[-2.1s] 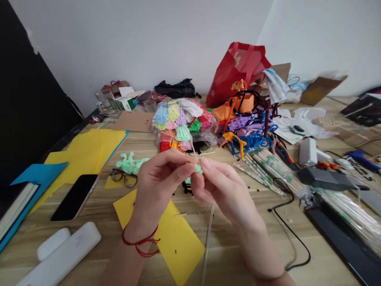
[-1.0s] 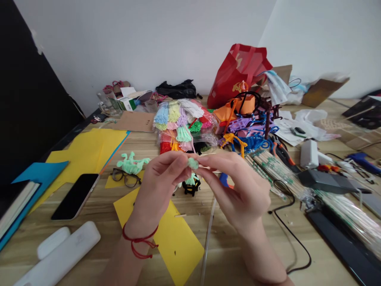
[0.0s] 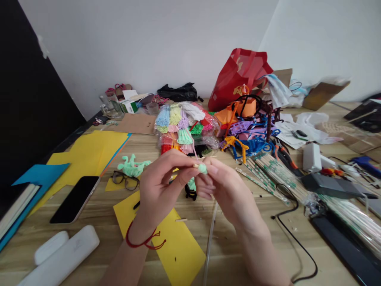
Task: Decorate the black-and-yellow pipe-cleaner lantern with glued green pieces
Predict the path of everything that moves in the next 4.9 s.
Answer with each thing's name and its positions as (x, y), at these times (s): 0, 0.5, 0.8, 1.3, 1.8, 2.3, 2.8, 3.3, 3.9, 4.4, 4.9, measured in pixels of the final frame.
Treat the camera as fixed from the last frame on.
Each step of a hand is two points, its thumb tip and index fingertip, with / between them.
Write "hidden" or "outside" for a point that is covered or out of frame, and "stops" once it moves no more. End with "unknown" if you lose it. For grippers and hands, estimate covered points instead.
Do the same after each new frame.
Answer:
small green pipe-cleaner coil on a stick: (202, 168) (194, 169) (197, 167) (196, 169) (192, 174) (196, 178) (191, 171) (196, 166) (190, 165) (190, 170) (155, 144)
long light-green pipe cleaner: hidden hidden hidden hidden hidden hidden hidden (268, 214) (289, 153) (289, 196) (186, 118)
left hand: (198, 167)/(203, 168) (192, 162)/(191, 168) (199, 169)/(198, 166) (196, 168)/(192, 168) (193, 170)/(189, 171) (196, 181)/(197, 173) (187, 167)/(187, 169) (190, 166)/(195, 162) (196, 168)/(191, 164) (199, 169)/(188, 168) (161, 145)/(153, 144)
right hand: (204, 164)/(215, 186) (193, 176)/(191, 179) (201, 171)/(195, 182) (195, 178)/(193, 178) (191, 180)/(191, 187) (201, 176)/(211, 205) (194, 176)/(189, 184) (199, 166)/(193, 184) (193, 168)/(195, 189) (191, 171)/(209, 185) (165, 196)/(160, 192)

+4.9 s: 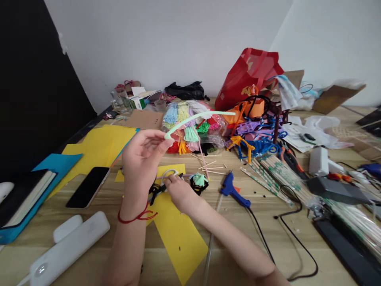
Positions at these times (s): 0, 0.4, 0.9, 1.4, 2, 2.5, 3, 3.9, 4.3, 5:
small green pipe-cleaner coil on a stick: (168, 138) (151, 138) (132, 145) (175, 147) (198, 156) (207, 162) (204, 158) (200, 152) (199, 154) (197, 154)
long light-green pipe cleaner: (199, 115) (183, 112) (198, 102) (225, 119) (293, 185) (266, 197) (279, 175) (274, 187) stops
dark-handled cutting pliers: (156, 189) (156, 189) (168, 164) (219, 148) (209, 154) (217, 158) (221, 159) (306, 143) (220, 152) (204, 162)
left hand: (174, 140)/(166, 138) (157, 139)/(149, 136) (139, 145)/(128, 143) (179, 149)/(173, 149) (199, 158)/(199, 155) (196, 163)/(209, 165) (200, 164)/(211, 167) (200, 156)/(204, 152) (198, 156)/(201, 154) (195, 155)/(198, 158)
right hand: (171, 190)/(166, 186) (161, 196)/(162, 187) (170, 179)/(171, 182) (211, 172)/(201, 142) (208, 169)/(205, 141) (217, 172)/(216, 140) (216, 173)/(217, 150) (273, 150)/(263, 135) (216, 163)/(218, 149) (200, 167)/(201, 161)

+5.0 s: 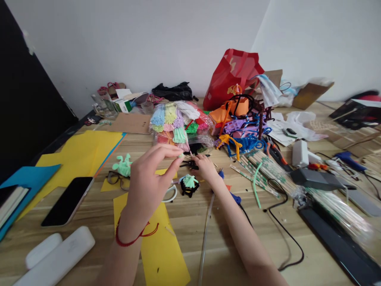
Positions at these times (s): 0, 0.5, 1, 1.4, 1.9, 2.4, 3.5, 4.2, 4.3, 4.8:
small green pipe-cleaner coil on a stick: (182, 156) (184, 159) (191, 170) (176, 152) (183, 154) (183, 155) (184, 154) (193, 158) stops
blue hot glue gun: (229, 189) (219, 186) (243, 175) (245, 163) (241, 165) (236, 167) (242, 167) stops
left hand: (180, 157)/(182, 160) (181, 161)/(184, 164) (192, 175)/(190, 153) (177, 157)/(172, 145) (180, 159)/(173, 142) (181, 160)/(173, 144) (183, 160)/(175, 144) (192, 164)/(181, 144) (193, 165)/(181, 145) (196, 166)/(181, 146)
right hand: (191, 168)/(191, 161) (215, 185)/(218, 177) (236, 175)/(236, 155) (245, 159)/(224, 140) (238, 160)/(217, 149) (237, 161)/(218, 148) (241, 166)/(229, 146) (245, 165)/(231, 145) (246, 165)/(232, 144) (248, 168)/(231, 145)

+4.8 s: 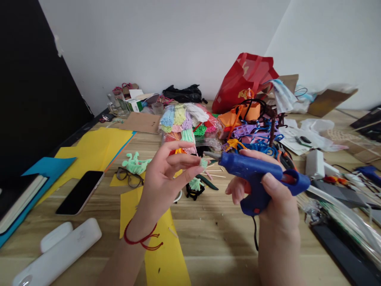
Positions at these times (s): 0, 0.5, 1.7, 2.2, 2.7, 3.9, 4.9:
small green pipe-cleaner coil on a stick: (204, 163) (199, 161) (202, 162) (197, 158) (201, 162) (197, 157) (197, 157)
left hand: (207, 169)/(193, 148) (201, 165)/(186, 147) (204, 165)/(188, 148) (199, 162)/(182, 146) (202, 166)/(187, 148) (198, 164)/(184, 145) (199, 163)/(184, 146)
right hand: (263, 176)/(244, 151) (263, 175)/(246, 153) (261, 176)/(240, 156) (260, 176)/(240, 157) (259, 176)/(242, 156) (260, 176)/(240, 158) (260, 177)/(243, 159)

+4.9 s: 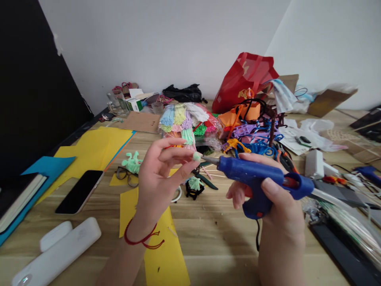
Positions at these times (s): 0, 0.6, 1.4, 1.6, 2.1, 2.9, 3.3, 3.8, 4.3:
small green pipe-cleaner coil on a stick: (196, 156) (193, 153) (197, 156) (197, 155) (194, 154) (198, 155) (199, 156) (189, 155) (185, 155)
blue hot glue gun: (260, 180) (265, 183) (264, 184) (265, 186) (265, 187) (274, 186) (287, 181) (326, 173) (278, 185)
left hand: (199, 163)/(184, 146) (191, 162)/(179, 143) (194, 164)/(186, 146) (194, 163)/(186, 145) (190, 162)/(183, 145) (194, 161)/(188, 146) (194, 159)/(193, 147) (187, 160)/(185, 149) (190, 157)/(181, 142)
right hand: (260, 177)/(243, 159) (253, 184)/(242, 162) (239, 186)/(238, 161) (242, 190)/(238, 164) (243, 190)/(238, 166) (258, 191)/(254, 160) (283, 189)/(279, 154) (332, 177)/(332, 147) (290, 195)/(268, 159)

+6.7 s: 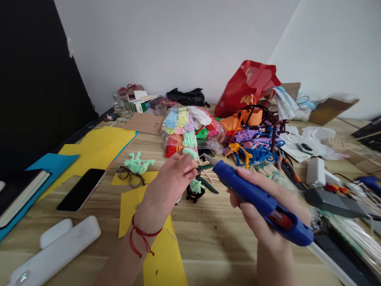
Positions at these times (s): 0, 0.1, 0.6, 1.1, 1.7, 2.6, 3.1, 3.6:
small green pipe-cleaner coil on a stick: (190, 153) (192, 154) (193, 155) (193, 155) (195, 161) (194, 164) (196, 161) (198, 161)
blue hot glue gun: (261, 200) (262, 201) (263, 203) (266, 179) (231, 195) (252, 211) stops
black-and-yellow pipe-cleaner lantern with green top: (195, 191) (195, 191) (195, 191) (195, 191) (195, 191) (208, 165) (215, 161) (215, 161)
left hand: (197, 153)/(183, 164) (198, 153)/(183, 165) (196, 155)/(182, 165) (198, 157)/(186, 151) (201, 166)/(181, 148) (199, 171)/(176, 150) (199, 168)/(174, 147) (198, 167)/(178, 150)
right hand: (234, 205)/(244, 170) (235, 205)/(246, 171) (242, 215)/(237, 175) (240, 181)/(253, 152) (240, 209)/(229, 188) (196, 173)/(204, 146) (205, 173)/(224, 163) (209, 172)/(209, 164)

